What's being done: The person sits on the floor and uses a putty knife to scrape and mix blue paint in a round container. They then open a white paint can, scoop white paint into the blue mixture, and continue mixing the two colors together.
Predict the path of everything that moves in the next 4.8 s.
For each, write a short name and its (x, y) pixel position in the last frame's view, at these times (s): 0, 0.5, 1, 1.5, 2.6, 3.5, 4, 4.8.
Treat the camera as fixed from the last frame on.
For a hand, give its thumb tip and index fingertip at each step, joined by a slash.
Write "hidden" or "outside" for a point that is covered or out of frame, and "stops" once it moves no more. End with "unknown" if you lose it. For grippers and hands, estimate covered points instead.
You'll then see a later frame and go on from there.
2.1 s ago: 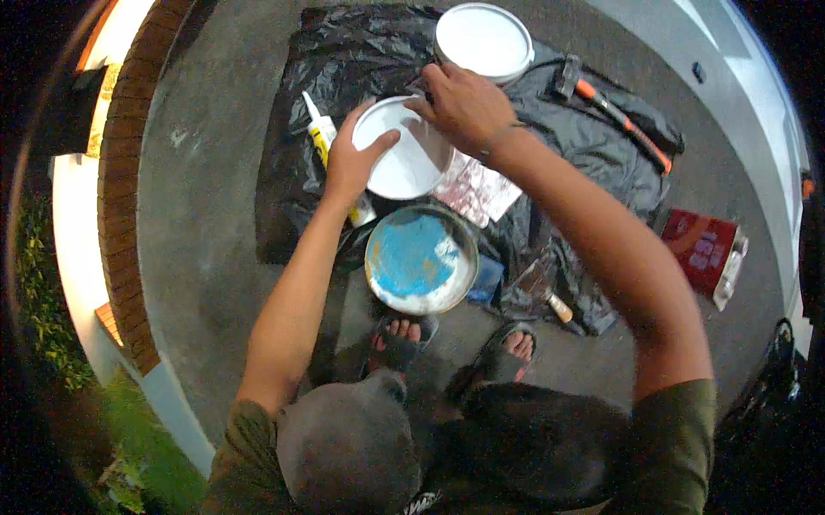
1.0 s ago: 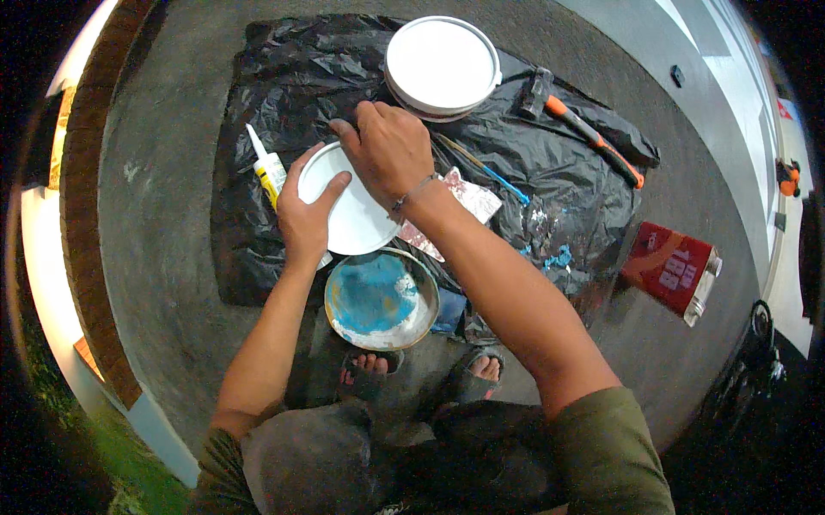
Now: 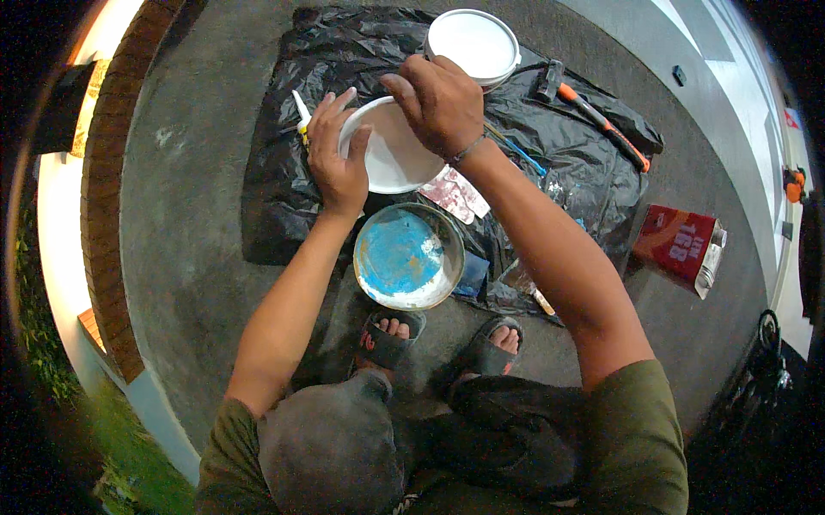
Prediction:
plain white tub lid: (393, 144) (320, 229) (279, 194) (297, 206) stops
white bucket lid with blue-coated underside: (473, 44) (473, 44) (473, 44) (473, 44) (474, 44) (494, 6) (576, 44) (530, 101)
left hand: (371, 123)/(355, 95) (306, 254)/(296, 231) (297, 214)/(291, 194) (331, 253)/(326, 245) (347, 269)/(331, 248) (344, 269)/(337, 251) (343, 267)/(337, 250) (349, 266)/(345, 250)
right hand: (380, 85)/(406, 82) (493, 145)/(498, 129) (531, 147)/(538, 137) (557, 160)/(562, 151) (495, 98)/(502, 84) (505, 30)/(518, 29) (616, 57)/(608, 59) (573, 100)/(562, 101)

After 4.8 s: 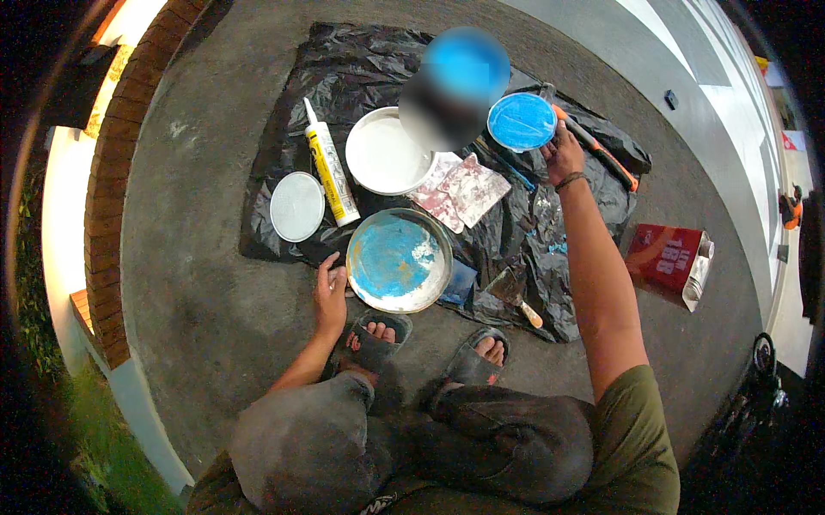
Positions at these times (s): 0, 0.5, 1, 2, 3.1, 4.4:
round paint-stained metal mixing pan: (400, 260) (400, 260) (402, 262) (408, 271) (401, 265) (411, 274)
putty knife with wooden handle: (517, 299) (517, 299) (517, 299) (516, 299) (454, 121) (480, 76)
left hand: (341, 269)/(338, 255) (351, 269)/(345, 264) (362, 271)/(353, 258) (352, 266)/(362, 256) (354, 265)/(367, 253) (368, 271)/(374, 255)
right hand: (562, 120)/(552, 121) (545, 133)/(550, 133) (502, 154)/(501, 146) (528, 314)/(536, 304) (473, 131)/(485, 112) (479, 78)/(499, 78)

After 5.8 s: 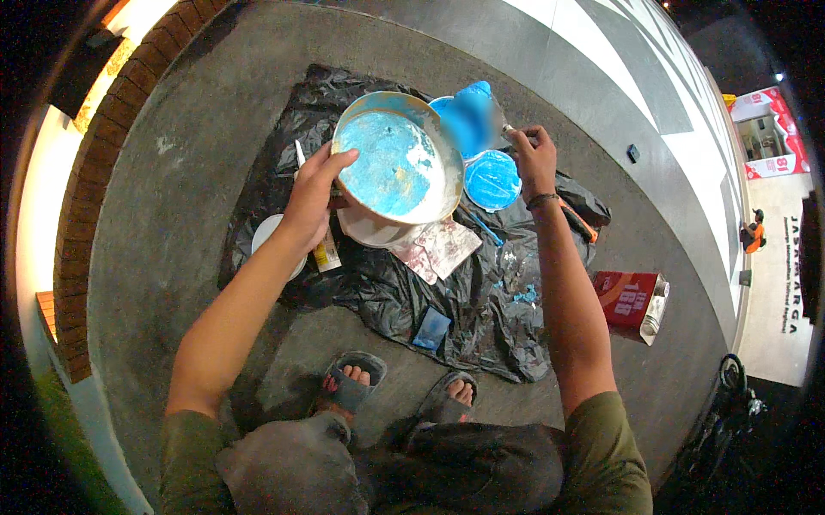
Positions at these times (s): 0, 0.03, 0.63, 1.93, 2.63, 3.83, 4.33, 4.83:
round paint-stained metal mixing pan: (398, 158) (402, 155) (437, 129) (443, 245) (432, 237) (447, 259) (443, 250) (440, 242)
putty knife with wooden handle: (496, 126) (498, 125) (479, 129) (499, 231) (490, 208) (490, 247) (496, 253) (541, 227)
left hand: (351, 150)/(358, 142) (357, 144)/(363, 138) (386, 120)/(392, 121) (372, 186)/(409, 193) (343, 246)/(377, 220) (365, 238)/(387, 223) (353, 235)/(379, 219) (350, 236)/(377, 223)
right hand: (512, 131)/(517, 139) (512, 131)/(518, 139) (505, 150)/(513, 136) (543, 242)/(542, 225) (521, 232)/(528, 216) (536, 271)/(535, 251) (548, 281)/(551, 265) (557, 271)/(565, 252)

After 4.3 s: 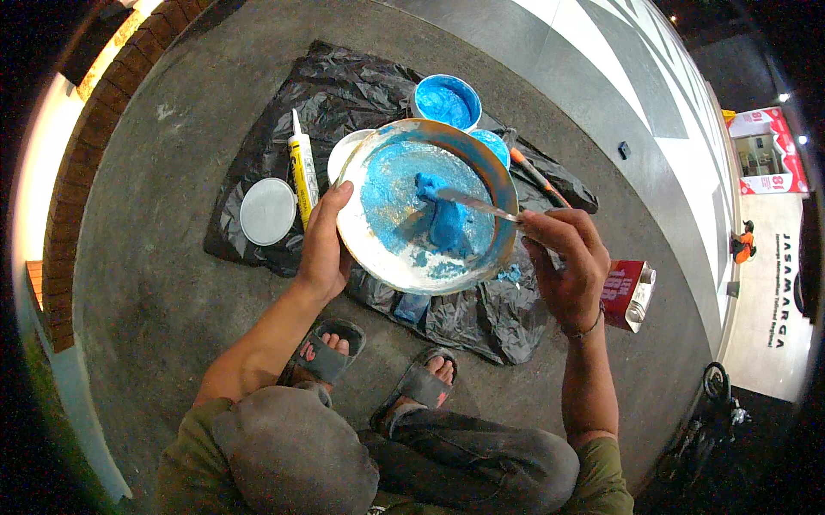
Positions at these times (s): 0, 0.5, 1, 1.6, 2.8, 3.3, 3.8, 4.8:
round paint-stained metal mixing pan: (428, 206) (426, 199) (415, 190) (368, 141) (337, 151) (343, 146) (364, 131) (405, 162)
putty knife with wooden handle: (480, 205) (525, 182) (510, 156) (494, 85) (457, 114) (470, 113) (503, 87) (482, 171)
left hand: (340, 182)/(367, 175) (338, 184)/(366, 179) (333, 184)/(355, 177) (292, 147)/(309, 142) (264, 159)/(283, 154) (270, 153)/(287, 148) (299, 134)/(319, 132) (313, 152)/(340, 142)
right hand: (532, 238)/(534, 217) (541, 228)/(549, 205) (543, 202)/(546, 181) (517, 107)/(509, 108) (470, 114)/(469, 119) (486, 123)/(483, 125) (527, 104)/(522, 103) (520, 198)/(513, 178)

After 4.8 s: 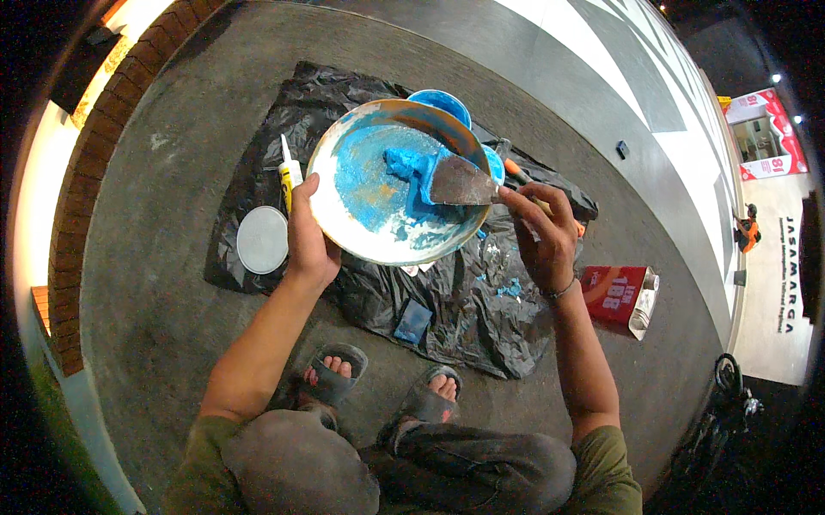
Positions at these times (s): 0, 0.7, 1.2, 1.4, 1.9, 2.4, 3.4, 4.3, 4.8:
white bucket lid with blue-coated underside: (492, 165) (492, 165) (492, 165) (492, 165) (492, 165) (492, 165) (492, 165) (481, 108) (437, 116)
round paint-stained metal mixing pan: (398, 182) (381, 208) (377, 199) (375, 202) (362, 203) (374, 213) (296, 227) (281, 237) (273, 242)
putty knife with wooden handle: (474, 187) (501, 223) (468, 185) (473, 204) (529, 189) (459, 216) (531, 174) (494, 128) (422, 119)
left hand: (308, 174)/(335, 164) (293, 209)/(318, 197) (287, 207)/(314, 191) (285, 211)/(312, 193) (275, 219)/(297, 201) (279, 224)/(305, 205) (221, 255)/(243, 234) unknown
right hand: (514, 211)/(506, 192) (536, 250)/(530, 232) (505, 230)/(501, 203) (504, 244)/(499, 219) (541, 237)/(543, 212) (492, 257)/(488, 232) (506, 194)/(512, 196) (485, 136)/(498, 127) (434, 145)/(442, 133)

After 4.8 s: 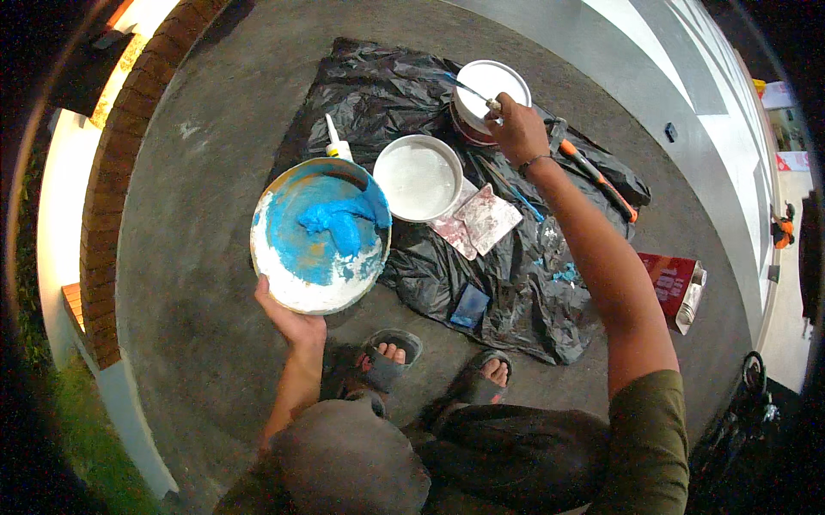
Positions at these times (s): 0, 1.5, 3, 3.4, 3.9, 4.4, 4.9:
putty knife with wooden handle: (474, 93) (443, 169) (444, 168) (434, 154) (434, 157) (457, 167) (452, 156)
right hand: (489, 122)/(497, 108) (453, 175)/(461, 162) (457, 169)/(467, 153) (455, 160)/(452, 141) (460, 163)/(464, 144) (456, 167)/(470, 162) (464, 154)/(478, 145)

